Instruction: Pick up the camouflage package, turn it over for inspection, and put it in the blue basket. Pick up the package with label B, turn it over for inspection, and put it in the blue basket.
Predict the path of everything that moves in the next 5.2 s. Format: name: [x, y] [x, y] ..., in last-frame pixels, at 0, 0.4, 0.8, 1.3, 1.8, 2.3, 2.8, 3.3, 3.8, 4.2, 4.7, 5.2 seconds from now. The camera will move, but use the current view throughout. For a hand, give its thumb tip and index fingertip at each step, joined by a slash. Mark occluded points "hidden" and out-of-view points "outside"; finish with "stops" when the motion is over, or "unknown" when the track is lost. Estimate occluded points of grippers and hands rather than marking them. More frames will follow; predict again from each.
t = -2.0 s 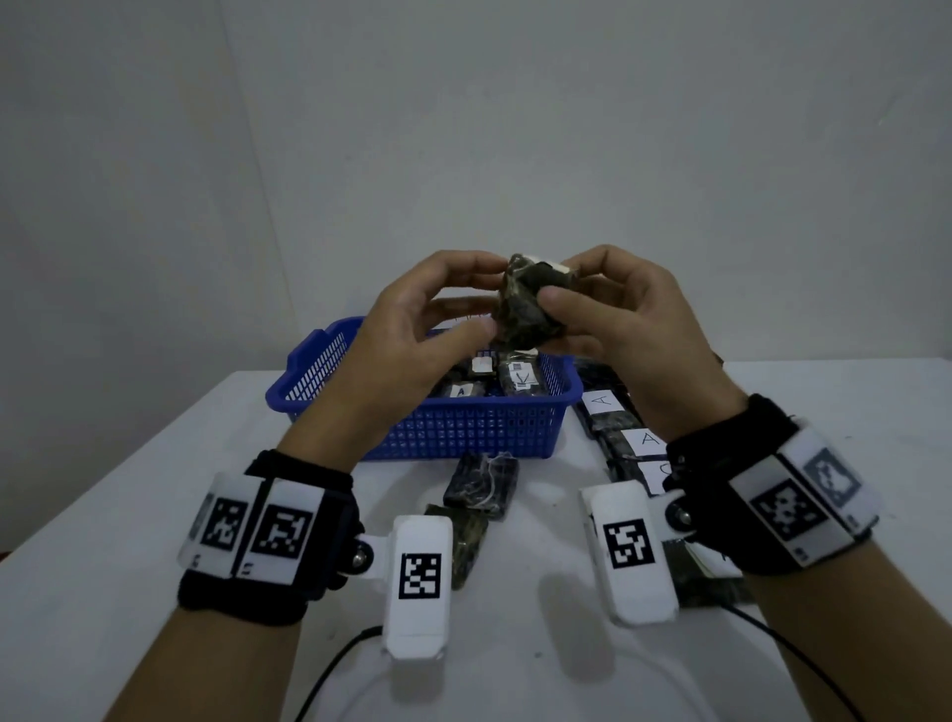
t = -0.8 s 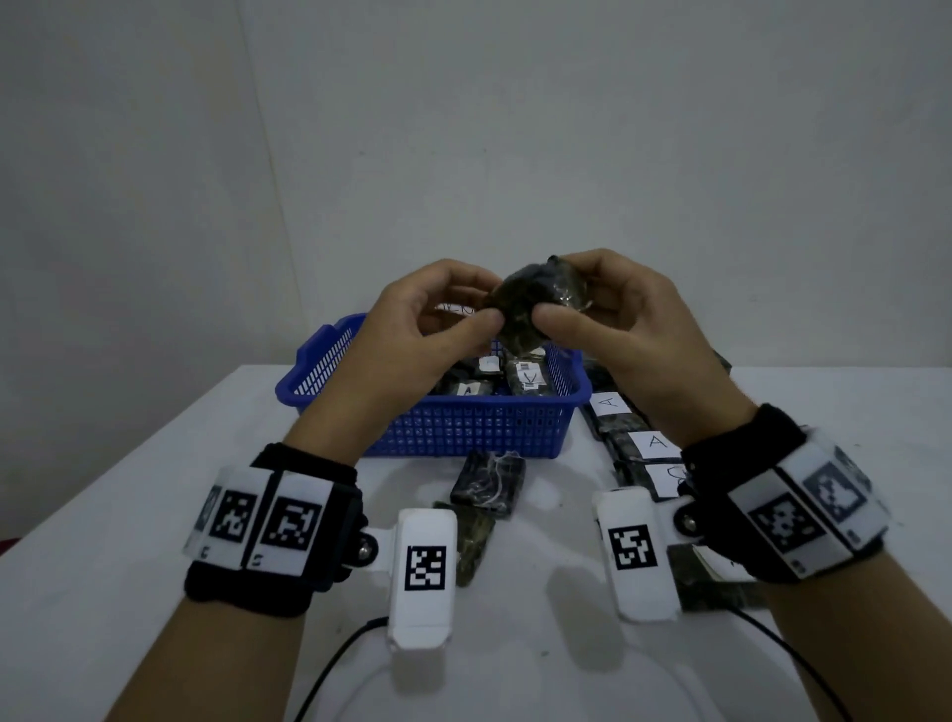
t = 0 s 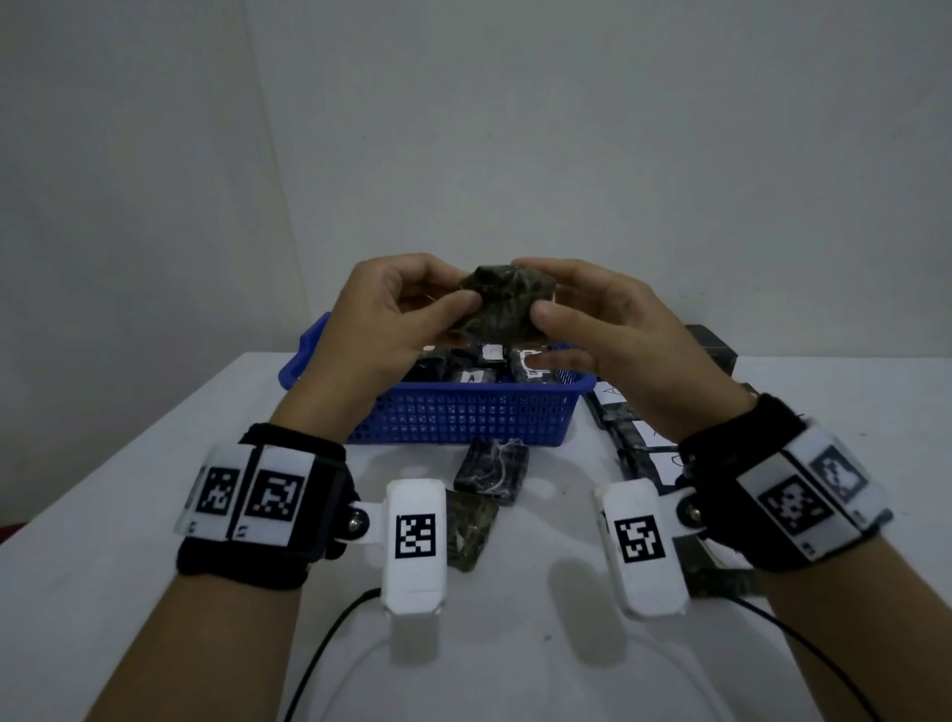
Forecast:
camouflage package: [506, 302] [505, 308] [411, 339] [387, 375] [397, 371] hidden hidden hidden hidden hidden hidden hidden
camouflage package with red B label: [467, 529] [467, 529] [467, 529] [467, 529] [467, 529] [460, 522] [526, 319] [527, 307] [520, 305] [516, 299] [520, 305] [539, 309]
left hand: [469, 297]/[476, 292] [437, 292]/[447, 298] [351, 312]/[354, 305] [359, 325]/[364, 323] [371, 308]/[373, 314] [437, 347]/[448, 346] [503, 327]/[499, 308] [498, 320]/[498, 304] [489, 315]/[496, 269] [492, 327]/[490, 260] [501, 331]/[501, 268] [507, 346]/[526, 268]
right hand: [536, 307]/[516, 266] [509, 323]/[512, 292] [418, 348]/[418, 313] [398, 391]/[396, 368] [399, 299]/[420, 295] [442, 577]/[420, 512] [538, 285]/[524, 286] [521, 316]/[535, 297] [529, 324]/[537, 280] [544, 298]/[538, 266] [537, 306]/[535, 295] [524, 286]/[526, 296]

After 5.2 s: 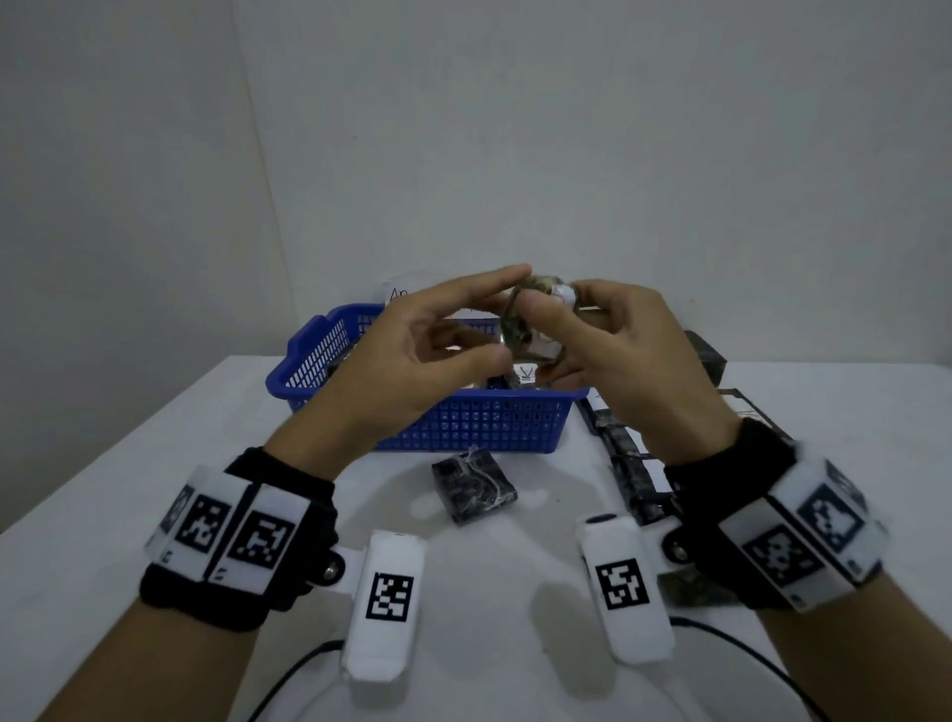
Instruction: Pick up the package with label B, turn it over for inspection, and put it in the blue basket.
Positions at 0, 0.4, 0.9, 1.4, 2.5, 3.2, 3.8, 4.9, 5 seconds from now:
camouflage package with red B label: [538, 317] [526, 298] [604, 654] [562, 656] [515, 320] [505, 340] [494, 361] [450, 325] [449, 343]
left hand: [505, 354]/[525, 275] [488, 344]/[505, 280] [490, 379]/[503, 378] [539, 574]/[530, 572] [495, 340]/[503, 320] [482, 324]/[494, 294] [477, 343]/[475, 352] [410, 301]/[420, 337] [413, 317]/[419, 353]
right hand: [523, 294]/[524, 304] [569, 250]/[530, 276] [512, 366]/[504, 384] [566, 692]/[550, 608] [529, 304]/[504, 326] [514, 338]/[511, 349] [507, 395]/[505, 284] [442, 346]/[444, 313] [447, 365]/[452, 337]

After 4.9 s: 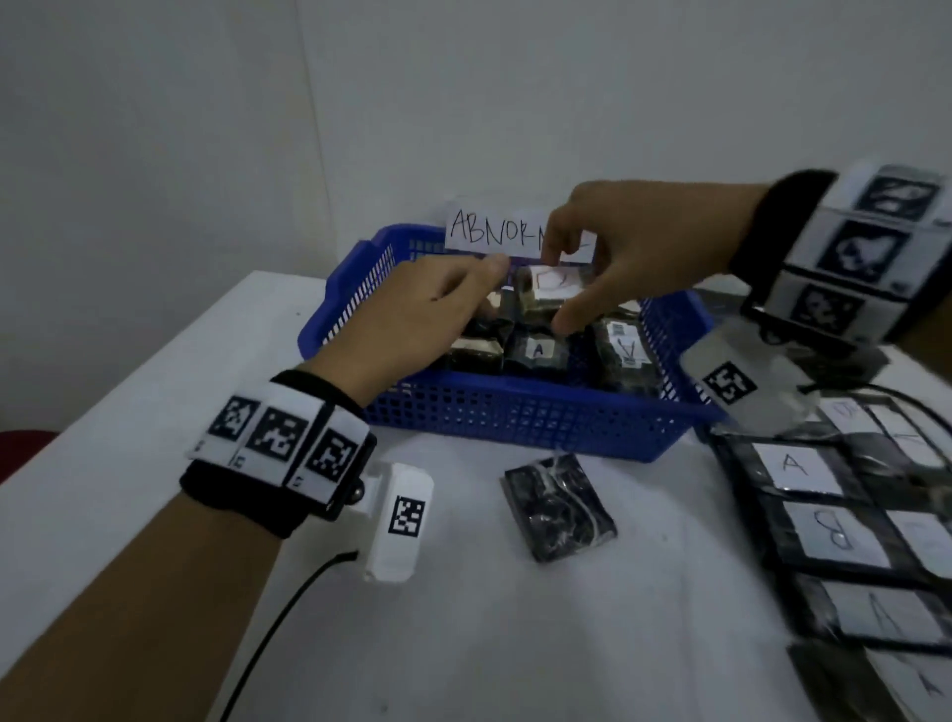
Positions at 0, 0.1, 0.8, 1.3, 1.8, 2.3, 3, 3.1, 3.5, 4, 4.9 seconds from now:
camouflage package with red B label: [555, 292] [542, 310] [525, 377] hidden hidden hidden hidden hidden hidden hidden hidden
dark gray package with black B label: [558, 508] [558, 508] [558, 508] [558, 508] [561, 464] [700, 353] [803, 297] [798, 314] [739, 296] [803, 352] [798, 328]
left hand: [504, 253]/[506, 301] [502, 274]/[500, 320] [497, 305]/[492, 341] [497, 294]/[503, 307] [502, 364]/[517, 384] [697, 342]/[690, 299] [789, 340]/[749, 287] [789, 358]/[752, 258] [741, 333]/[733, 299] [744, 377]/[767, 337] [794, 367]/[741, 267]
right hand: [543, 325]/[542, 268] [539, 346]/[541, 297] [525, 403]/[535, 374] [577, 471]/[541, 410] [576, 468]/[567, 452] [728, 362]/[725, 312] [862, 337]/[865, 248] [856, 344]/[870, 267] [816, 433]/[857, 258] [863, 367]/[828, 327] [837, 415]/[844, 264]

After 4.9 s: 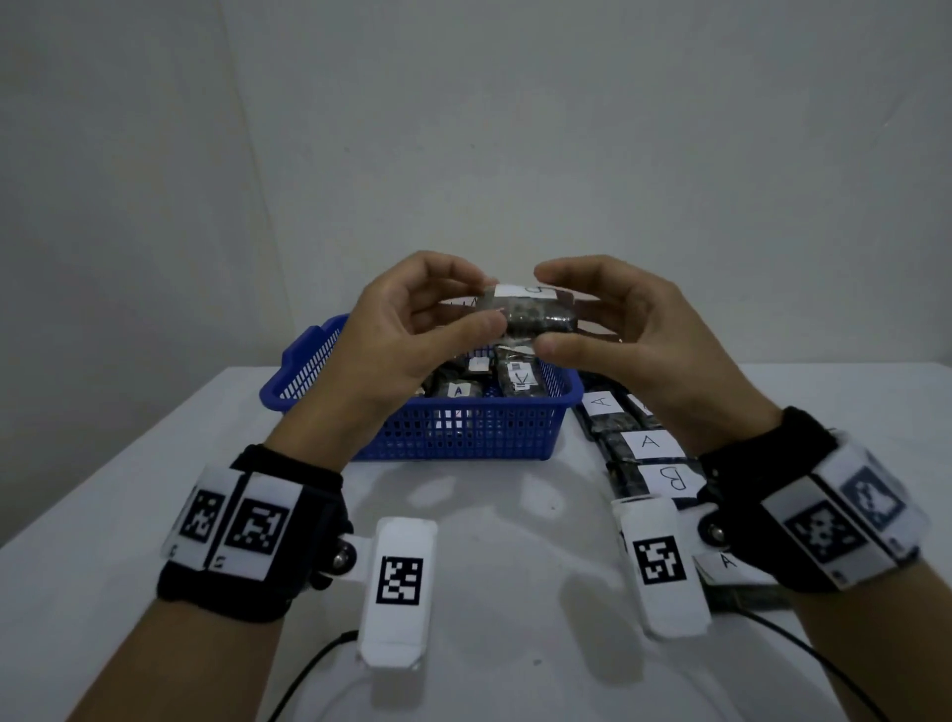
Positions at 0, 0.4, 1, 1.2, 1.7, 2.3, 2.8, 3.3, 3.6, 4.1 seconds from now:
dark gray package with black B label: [527, 311] [530, 314] [525, 326] [519, 321] [545, 350] [543, 335] [533, 318] [523, 318] [537, 321] [524, 337]
left hand: [496, 320]/[485, 284] [485, 315]/[482, 266] [481, 319]/[503, 273] [478, 314]/[495, 292] [496, 314]/[510, 314] [513, 326]/[512, 304] [500, 318]/[501, 297] [504, 328]/[512, 302] [488, 333]/[490, 285] [511, 338]/[480, 332]
right hand: [538, 346]/[539, 276] [528, 370]/[537, 282] [534, 340]/[545, 306] [537, 349]/[543, 298] [530, 320]/[568, 290] [512, 385]/[563, 305] [544, 326]/[550, 314] [550, 329]/[550, 301] [535, 343]/[548, 270] [521, 341]/[537, 313]

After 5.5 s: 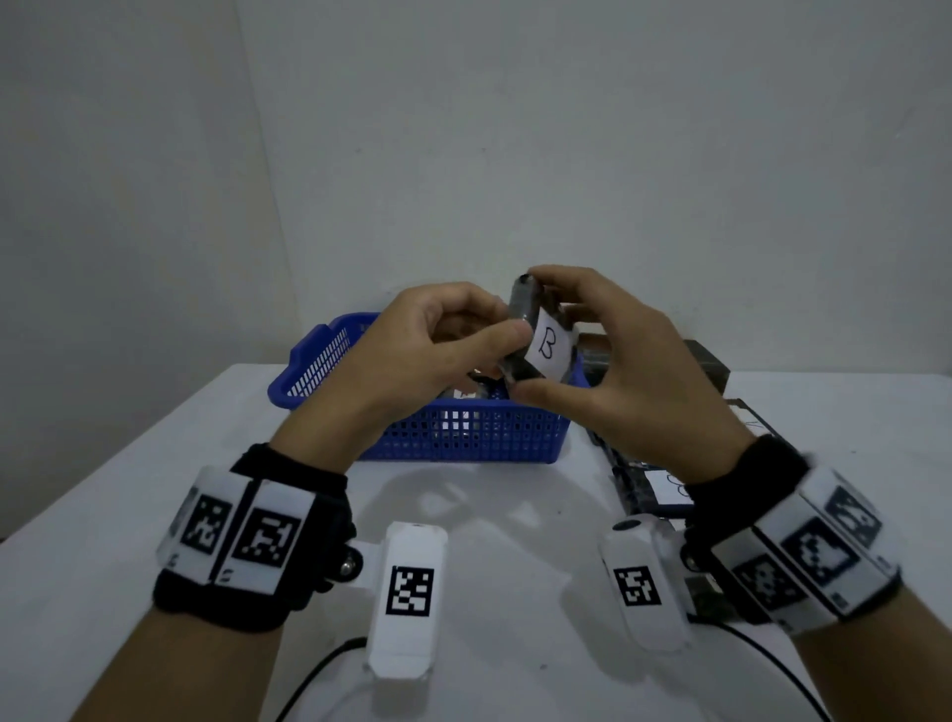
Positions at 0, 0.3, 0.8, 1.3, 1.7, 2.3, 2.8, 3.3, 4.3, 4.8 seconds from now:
dark gray package with black B label: [538, 339] [567, 327] [526, 353] [436, 348] [490, 394] [504, 402] [503, 405] [503, 405] [490, 410] [489, 405]
left hand: [525, 327]/[520, 327] [477, 272]/[491, 306] [440, 272]/[463, 308] [400, 337]/[406, 348] [436, 376]/[450, 382] [464, 388]/[449, 422] [463, 388]/[437, 416] [455, 384]/[429, 412] [460, 388]/[438, 428] [462, 397]/[432, 425]
right hand: [515, 388]/[530, 279] [535, 352]/[541, 293] [503, 389]/[511, 319] [427, 366]/[428, 332] [483, 409]/[465, 391] [492, 399]/[495, 382] [486, 379]/[519, 379] [506, 396]/[504, 390] [505, 401]/[505, 409] [479, 417]/[486, 400]

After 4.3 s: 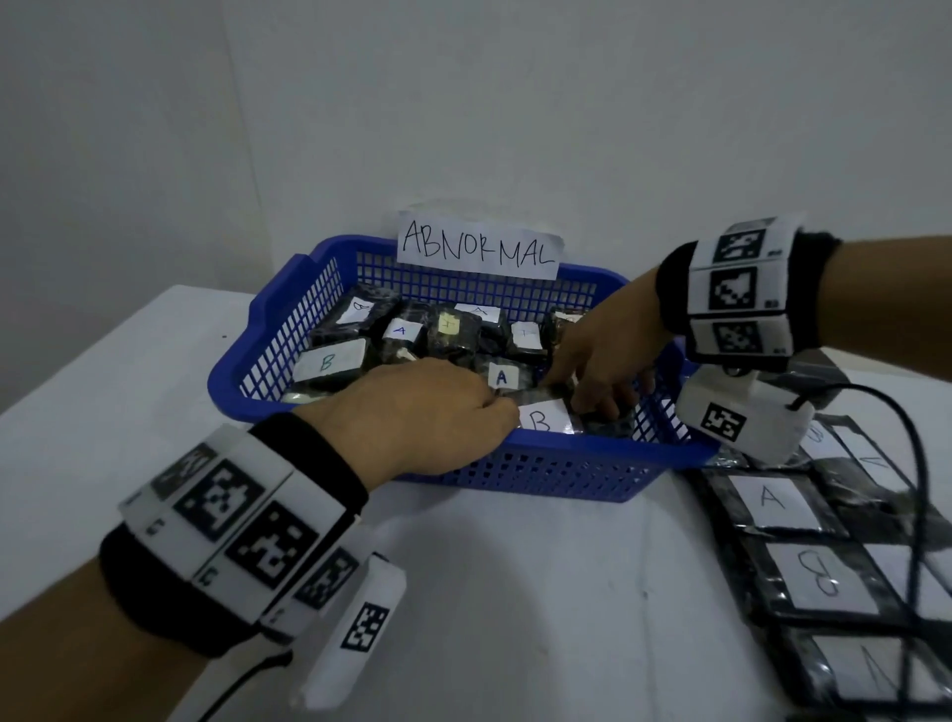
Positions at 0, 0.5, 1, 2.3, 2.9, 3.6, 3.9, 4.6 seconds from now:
camouflage package with red B label: hidden hidden hidden [406, 393] [402, 406] hidden hidden [475, 410]
dark gray package with black B label: [544, 417] [553, 421] [495, 424] stops
left hand: [515, 394]/[471, 441] [515, 407]/[466, 442] [524, 399]/[475, 443] [340, 364]/[355, 368] [364, 376]/[373, 370] [454, 400]/[458, 388] [454, 514]/[459, 432] [426, 449]/[445, 430]
right hand: [564, 403]/[556, 406] [528, 426]/[535, 396] [516, 407]/[514, 388] [395, 411]/[368, 372] [414, 409]/[415, 389] [534, 414]/[559, 414] [573, 514]/[561, 457] [578, 435]/[555, 448]

